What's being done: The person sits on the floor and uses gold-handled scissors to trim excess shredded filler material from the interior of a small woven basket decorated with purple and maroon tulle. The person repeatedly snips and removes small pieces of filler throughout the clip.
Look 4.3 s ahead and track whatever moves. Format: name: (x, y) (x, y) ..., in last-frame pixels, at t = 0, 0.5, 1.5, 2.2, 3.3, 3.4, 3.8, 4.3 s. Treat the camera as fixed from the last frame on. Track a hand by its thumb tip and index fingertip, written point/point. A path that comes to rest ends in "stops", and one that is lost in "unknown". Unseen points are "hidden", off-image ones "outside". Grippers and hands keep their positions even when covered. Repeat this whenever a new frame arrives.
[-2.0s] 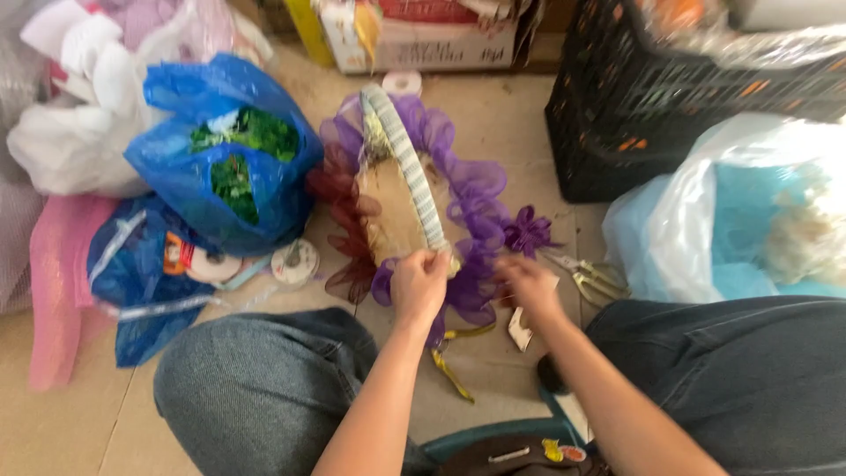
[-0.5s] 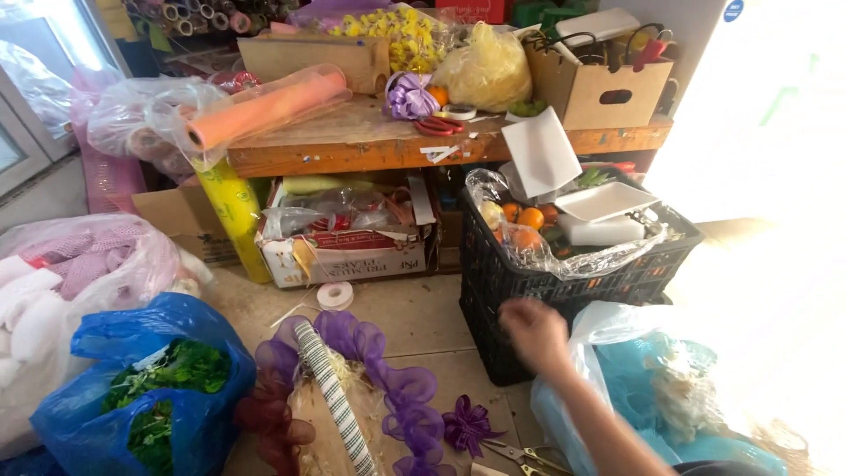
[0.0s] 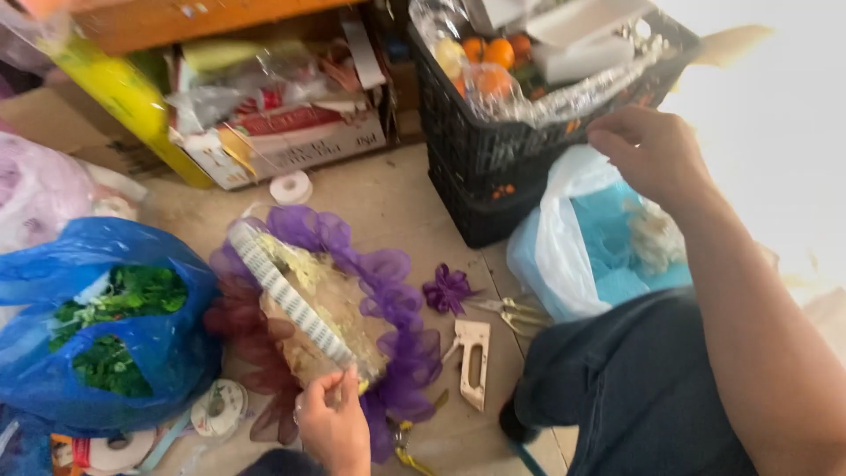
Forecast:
gold-handled scissors: (510, 312) (491, 259) (474, 214) (308, 233) (344, 232) (341, 233) (347, 233) (386, 214)
woven basket with purple and maroon tulle: (321, 321) (318, 298) (333, 302) (334, 302) (341, 310) (341, 310) (345, 298) (347, 297)
strand of cream shredded filler: (315, 278) (316, 258) (333, 284) (324, 265) (325, 280) (327, 279) (330, 273) (338, 275)
left hand: (351, 367)/(342, 375) (346, 363)/(340, 368) (370, 363)/(371, 369) (412, 363)/(419, 363) (416, 305)/(409, 278) (424, 296)/(420, 273) (418, 301)/(425, 298) (428, 287)/(430, 273)
right hand: (598, 129)/(592, 128) (575, 307)/(570, 298) (487, 233)/(500, 234) (352, 258)/(356, 229) (383, 250)/(382, 212) (384, 252)/(385, 214) (398, 252)/(392, 216) (419, 246)/(418, 223)

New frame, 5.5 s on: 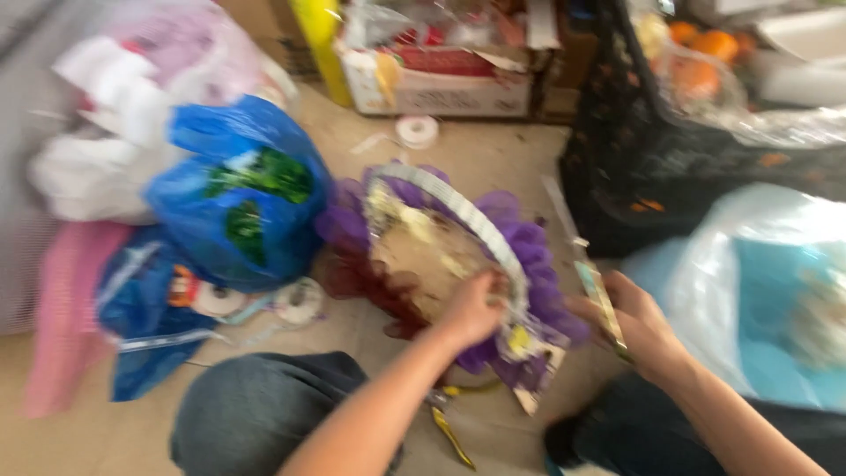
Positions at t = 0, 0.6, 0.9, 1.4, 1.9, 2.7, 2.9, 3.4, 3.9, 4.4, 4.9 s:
gold-handled scissors: (586, 268) (575, 255) (547, 243) (596, 128) (629, 260) (595, 318) (583, 304) (594, 301) (536, 263) (518, 266) (542, 290)
woven basket with purple and maroon tulle: (434, 262) (445, 284) (440, 277) (437, 242) (469, 251) (460, 245) (459, 245) (462, 243) (466, 238) (467, 245) (464, 249)
strand of cream shredded filler: (430, 234) (445, 267) (445, 267) (447, 212) (450, 206) (452, 228) (450, 228) (452, 222) stops
left hand: (502, 303)/(510, 284) (431, 285)/(437, 291) (412, 191)/(396, 135) (432, 170)/(401, 190) (466, 222)/(475, 235) (488, 303)/(476, 308) (486, 302)/(477, 306) (482, 296)/(475, 298) (476, 291)/(474, 286) (465, 285)/(462, 288) (474, 271)/(471, 273)
right hand: (565, 302)/(583, 299) (554, 288)/(569, 288) (527, 271)/(545, 264) (563, 165)/(588, 166) (621, 282)/(618, 296) (598, 350)/(625, 314) (596, 336)/(621, 307) (579, 328)/(591, 345) (511, 292)/(533, 287) (505, 288)/(512, 284) (516, 321)/(535, 317)

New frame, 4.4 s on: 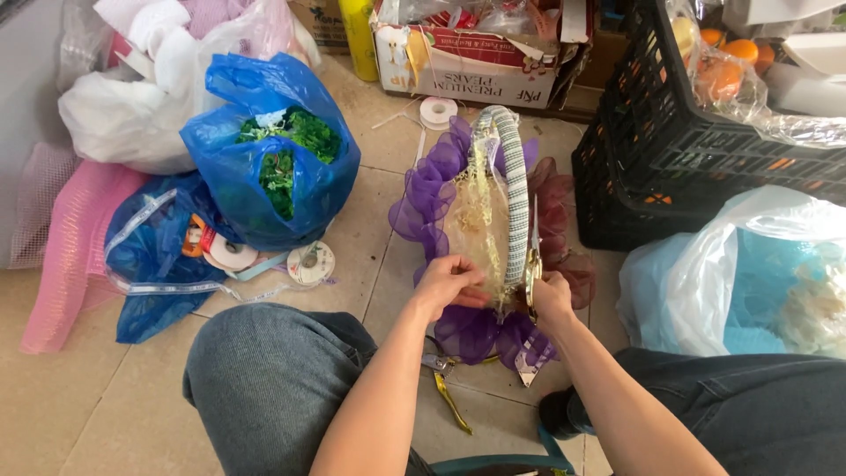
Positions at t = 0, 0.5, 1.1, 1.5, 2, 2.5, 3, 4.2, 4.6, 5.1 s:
gold-handled scissors: (534, 260) (559, 285) (581, 353) (583, 371) (586, 371) (621, 326) (571, 259) (566, 269) (584, 239) (548, 238)
woven basket with purple and maroon tulle: (486, 235) (486, 238) (495, 232) (509, 239) (509, 239) (509, 239) (512, 243) (521, 243) (511, 244) (501, 244)
strand of cream shredded filler: (482, 212) (481, 208) (488, 217) (492, 218) (492, 221) (493, 214) (485, 216) (502, 232) (504, 219) (496, 215)
left hand: (485, 274)/(480, 276) (495, 260)/(491, 263) (524, 306)/(525, 289) (518, 306)/(520, 306) (525, 316)/(527, 315) (464, 284)/(458, 279) (446, 259)/(404, 258) (531, 315)/(489, 296) (515, 277)/(469, 252) (507, 292)/(500, 286)
right hand: (520, 281)/(526, 278) (532, 313)/(549, 311) (570, 358)/(582, 386) (570, 375)/(601, 407) (569, 379)/(600, 406) (579, 348)/(596, 353) (551, 297)/(568, 282) (534, 302)/(551, 297) (557, 269)/(579, 261) (537, 272)/(548, 258)

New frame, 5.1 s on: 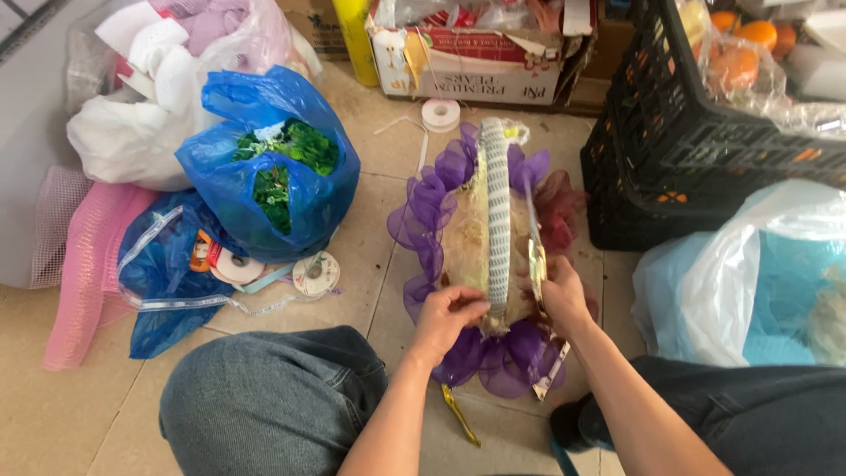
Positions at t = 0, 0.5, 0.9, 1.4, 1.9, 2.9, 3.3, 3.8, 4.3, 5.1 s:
gold-handled scissors: (535, 246) (531, 284) (528, 282) (559, 279) (574, 301) (561, 292) (566, 294) (605, 275) (529, 223) (539, 289)
strand of cream shredded filler: (481, 225) (485, 231) (480, 227) (481, 209) (482, 211) (475, 235) (479, 226) (476, 224) (475, 230) (464, 230)
left hand: (492, 303)/(486, 296) (500, 290)/(498, 293) (490, 303)/(487, 286) (526, 279)/(485, 240) (526, 273)/(486, 243) (515, 307)/(489, 301) (521, 306)/(491, 298) (515, 301)/(489, 298) (501, 320)/(476, 316) (484, 332)/(468, 320)
right hand: (524, 281)/(537, 266) (515, 301)/(529, 294) (508, 301)/(520, 295) (516, 299)/(530, 300) (532, 306)/(558, 307) (523, 324)/(547, 317) (525, 323)/(551, 317) (555, 294)/(590, 293) (498, 270)/(535, 253) (509, 319)/(532, 310)

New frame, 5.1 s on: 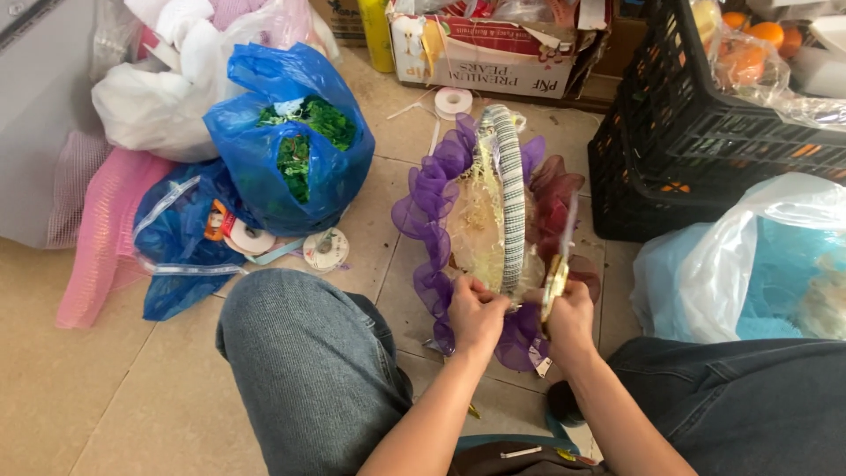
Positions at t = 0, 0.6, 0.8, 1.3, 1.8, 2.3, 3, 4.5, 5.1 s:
gold-handled scissors: (559, 264) (581, 358) (572, 392) (557, 374) (554, 379) (558, 375) (556, 264) (569, 228) (544, 236)
strand of cream shredded filler: (486, 205) (488, 211) (488, 215) (486, 218) (489, 217) (492, 215) (481, 206) (494, 224) (491, 222)
left hand: (502, 306)/(485, 294) (504, 304)/(487, 298) (504, 306)/(485, 300) (506, 311)/(487, 306) (502, 312)/(487, 307) (504, 311)/(489, 306) (490, 273)/(481, 263) (525, 337)/(508, 313) (517, 349)/(514, 319)
right hand: (528, 292)/(551, 286) (567, 370)/(575, 390) (571, 402)/(573, 430) (560, 377)/(558, 413) (557, 387)/(560, 420) (558, 383)/(563, 419) (523, 305)/(556, 288) (558, 264)/(581, 255) (547, 260)/(558, 257)

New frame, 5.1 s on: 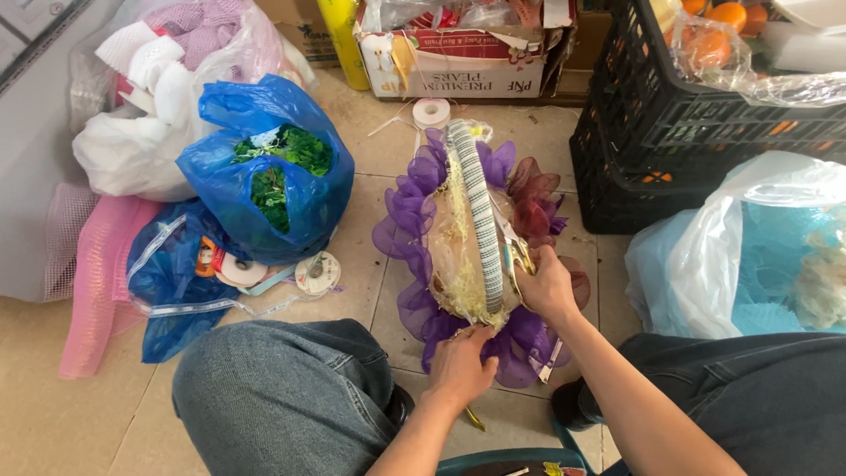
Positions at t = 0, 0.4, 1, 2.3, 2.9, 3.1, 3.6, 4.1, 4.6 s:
gold-handled scissors: (513, 243) (519, 237) (515, 271) (565, 262) (588, 345) (571, 331) (539, 298) (559, 313) (561, 308)
left hand: (495, 357)/(491, 328) (495, 345)/(485, 328) (488, 298)/(490, 279) (458, 310)/(454, 293) (483, 326)/(493, 313) (483, 326)/(495, 315) (488, 328)/(496, 324) (486, 340)/(490, 318) (473, 336)/(495, 321)
right hand: (517, 267)/(529, 262) (520, 277)/(529, 263) (504, 303)/(519, 278) (549, 293)/(572, 292) (580, 362)/(618, 373) (556, 346)/(606, 351) (539, 313)/(571, 293) (556, 335)/(605, 314) (536, 320)/(598, 327)

